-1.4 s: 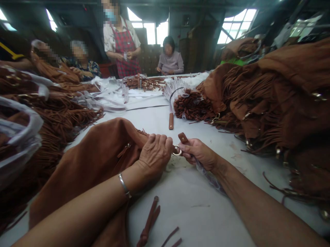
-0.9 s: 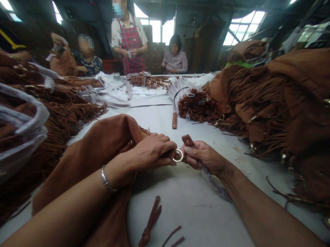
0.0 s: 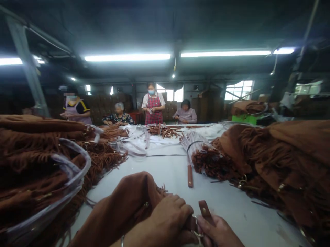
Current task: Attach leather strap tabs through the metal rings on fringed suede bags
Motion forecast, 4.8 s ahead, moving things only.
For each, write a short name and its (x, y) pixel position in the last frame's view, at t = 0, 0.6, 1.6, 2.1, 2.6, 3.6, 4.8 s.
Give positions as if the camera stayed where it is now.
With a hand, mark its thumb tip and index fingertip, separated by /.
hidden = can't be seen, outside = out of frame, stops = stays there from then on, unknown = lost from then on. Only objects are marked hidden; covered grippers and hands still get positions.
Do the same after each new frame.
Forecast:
brown fringed suede bag: (121, 206) (119, 223) (116, 220) stops
plastic-wrapped leather strap: (206, 214) outside outside (205, 225) (203, 231) (201, 243) (206, 246)
left hand: outside/(189, 223) outside/(192, 229) outside/(191, 243) outside/(192, 239) (201, 245)/(193, 222) (193, 236)/(194, 223) outside/(190, 236)
right hand: (194, 216)/(197, 230) (198, 217)/(200, 235) outside (195, 231)/(195, 244) unknown

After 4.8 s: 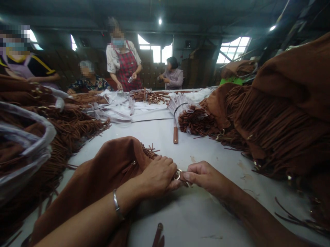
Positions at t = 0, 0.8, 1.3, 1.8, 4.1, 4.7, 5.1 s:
brown fringed suede bag: (101, 175) (102, 174) (110, 176) (105, 171) (92, 197) stops
plastic-wrapped leather strap: (187, 180) (219, 199) (220, 203) (215, 198) (198, 176) (192, 167) (181, 188)
left hand: (183, 180)/(174, 175) (183, 190)/(176, 181) (186, 194)/(183, 190) (179, 173)/(171, 164) unknown
right hand: (181, 175)/(188, 184) (186, 176)/(193, 183) (185, 175)/(194, 180) (185, 161)/(189, 167) (157, 196)/(170, 206) (173, 193)/(176, 192) (185, 199)/(179, 181)

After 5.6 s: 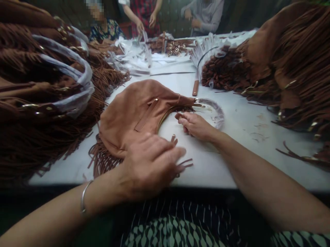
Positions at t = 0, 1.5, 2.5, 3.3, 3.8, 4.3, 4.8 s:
brown fringed suede bag: (134, 117) (132, 114) (131, 112) stops
plastic-wrapped leather strap: (219, 117) (198, 107) (196, 110) (198, 109) (204, 107) (204, 108) (204, 110)
left hand: (179, 159)/(182, 144) (185, 138)/(174, 134) (182, 142)/(177, 133) (183, 146)/(179, 129) (181, 141)/(186, 127) (183, 141)/(182, 131) (183, 145)/(182, 135)
right hand: (180, 120)/(181, 125) (187, 128)/(194, 140) (176, 124)/(185, 133) (179, 128)/(184, 134) (187, 122)/(191, 131) (185, 124)/(192, 137) (186, 131)/(197, 142)

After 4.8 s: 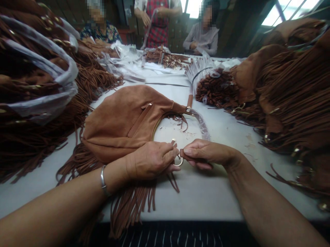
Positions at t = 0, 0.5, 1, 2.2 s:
left hand: (179, 168)/(178, 154) (179, 162)/(176, 149) (181, 171)/(174, 156) (176, 164)/(173, 149)
right hand: (184, 152)/(194, 165) (182, 153)/(190, 166) (185, 157)/(192, 163) (182, 164)/(191, 171)

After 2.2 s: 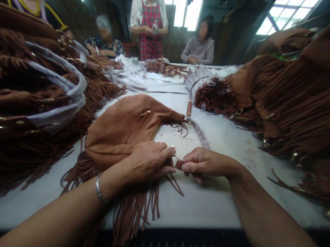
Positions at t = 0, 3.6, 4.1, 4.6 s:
brown fringed suede bag: (124, 129) hidden hidden outside
right hand: (181, 169)/(190, 176) (216, 122)/(213, 125) unknown

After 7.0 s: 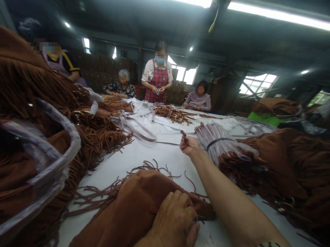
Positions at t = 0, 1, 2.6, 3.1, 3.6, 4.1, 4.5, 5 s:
brown fringed suede bag: (137, 209) hidden hidden hidden outside (146, 246) outside outside
plastic-wrapped leather strap: (184, 136) outside outside hidden outside outside hidden hidden
left hand: (196, 229)/(195, 223) (188, 153)/(203, 191) unknown

